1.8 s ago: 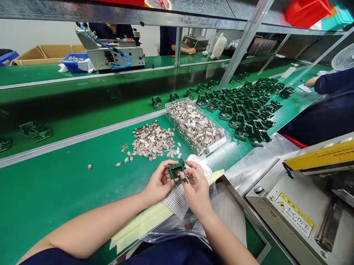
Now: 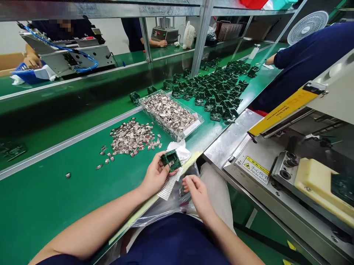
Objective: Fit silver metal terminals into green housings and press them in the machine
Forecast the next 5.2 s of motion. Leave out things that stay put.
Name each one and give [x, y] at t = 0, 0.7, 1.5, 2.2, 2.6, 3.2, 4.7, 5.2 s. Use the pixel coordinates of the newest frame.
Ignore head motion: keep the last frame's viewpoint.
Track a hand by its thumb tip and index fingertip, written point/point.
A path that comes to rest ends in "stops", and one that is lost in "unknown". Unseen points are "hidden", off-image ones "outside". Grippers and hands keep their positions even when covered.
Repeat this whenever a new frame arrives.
green plastic housing: [171, 160] [172, 158] [176, 156] [180, 164] [178, 162] outside [346, 190] hidden
green plastic housing: [343, 187] [343, 187] [343, 187] [343, 187] [343, 187] [343, 187] [217, 179] [184, 135]
left hand: [173, 163]/[168, 155] [172, 161]/[170, 154] [176, 159]/[174, 151] [175, 165]/[177, 155] [177, 165]/[177, 154] outside [231, 177]/[228, 167] [178, 143]/[179, 123]
right hand: [186, 176]/[183, 180] [177, 181]/[175, 188] [178, 188]/[179, 197] [180, 164]/[178, 168] [186, 168]/[188, 162] outside unknown

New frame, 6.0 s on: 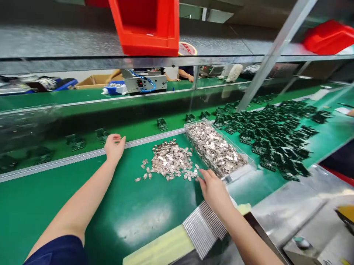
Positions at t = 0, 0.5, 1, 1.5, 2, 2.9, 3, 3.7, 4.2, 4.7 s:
green plastic housing: [102, 135] [103, 135] [112, 130] [169, 186] [170, 187] [210, 218] [212, 220] [212, 225] [212, 228] [219, 246]
small silver metal terminal: hidden hidden [195, 177] [199, 183] [205, 190] [220, 229] [214, 227] hidden hidden hidden
left hand: [127, 137]/[120, 135] [116, 138]/[97, 133] [128, 137]/[114, 132] [182, 202]/[166, 177] [181, 201]/[168, 179] [214, 231]/[204, 202] [213, 233]/[205, 204] [206, 226]/[205, 209] [208, 226]/[205, 211] [217, 243]/[211, 223]
right hand: [201, 179]/[199, 176] [201, 179]/[198, 180] [200, 182]/[196, 179] [199, 189]/[194, 187] [199, 188]/[193, 184] [222, 227]/[226, 222] [218, 227]/[222, 220] [213, 228]/[218, 222] [214, 229]/[218, 225] [218, 245]/[226, 242]

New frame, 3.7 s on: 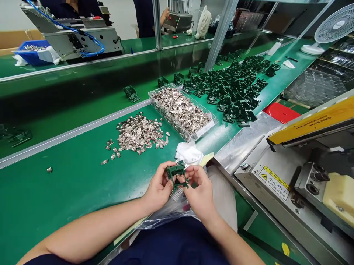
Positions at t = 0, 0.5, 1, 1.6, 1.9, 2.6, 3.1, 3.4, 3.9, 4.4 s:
green plastic housing: [177, 175] [177, 177] [181, 188] [199, 199] [192, 176] [188, 165] [187, 164] [188, 167] [189, 168] hidden
left hand: [175, 178]/[174, 165] [177, 177]/[175, 167] [183, 186]/[179, 174] [202, 199]/[193, 184] [192, 177]/[188, 164] [188, 166]/[184, 156] [187, 168]/[185, 156] [186, 170]/[185, 157] [187, 171]/[187, 159] outside
right hand: [181, 177]/[186, 171] [181, 177]/[186, 174] [184, 187]/[191, 183] [198, 198]/[206, 198] [208, 189]/[206, 188] [189, 185]/[185, 194] [200, 178]/[194, 176] [189, 170]/[186, 171] [199, 174]/[202, 167] unknown

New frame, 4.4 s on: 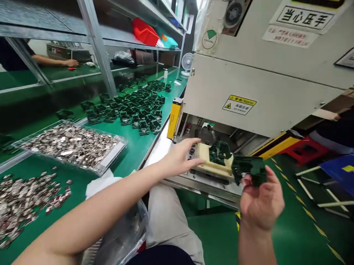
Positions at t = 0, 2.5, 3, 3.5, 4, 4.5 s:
small silver metal terminal: hidden hidden hidden [50, 185] [46, 224] [35, 240]
left hand: [203, 163]/[200, 142] outside unknown
right hand: [260, 182]/[260, 167] [68, 182]/[50, 180] [71, 175]/[71, 176] [48, 190]/[58, 183] [41, 229]/[58, 215] [36, 238]/[49, 222]

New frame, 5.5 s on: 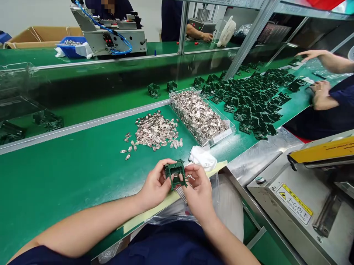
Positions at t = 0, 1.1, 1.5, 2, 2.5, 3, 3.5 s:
green plastic housing: [176, 174] [204, 168] [204, 166] [206, 168] [208, 173] [213, 179] hidden
left hand: [177, 176]/[176, 165] [210, 172]/[201, 160] [209, 170]/[200, 159] [205, 174]/[203, 162] [203, 175]/[206, 165] [211, 184]/[211, 171] outside
right hand: [181, 175]/[185, 170] [203, 186]/[198, 195] [196, 190]/[195, 200] [217, 181]/[211, 178] [210, 173]/[209, 179] [220, 193]/[227, 178] unknown

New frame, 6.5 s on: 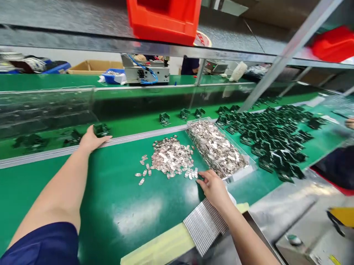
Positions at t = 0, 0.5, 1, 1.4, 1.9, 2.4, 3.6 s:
green plastic housing: [101, 130] [106, 129] [131, 150] [166, 179] [174, 187] [184, 199] [183, 211]
small silver metal terminal: hidden hidden [195, 169] [198, 168] [198, 169] [191, 210] hidden
right hand: [200, 180]/[198, 175] [199, 174]/[200, 171] [198, 173]/[200, 173] [203, 170]/[201, 168] [204, 177]/[200, 175] [194, 208]/[192, 208] [188, 214]/[192, 215]

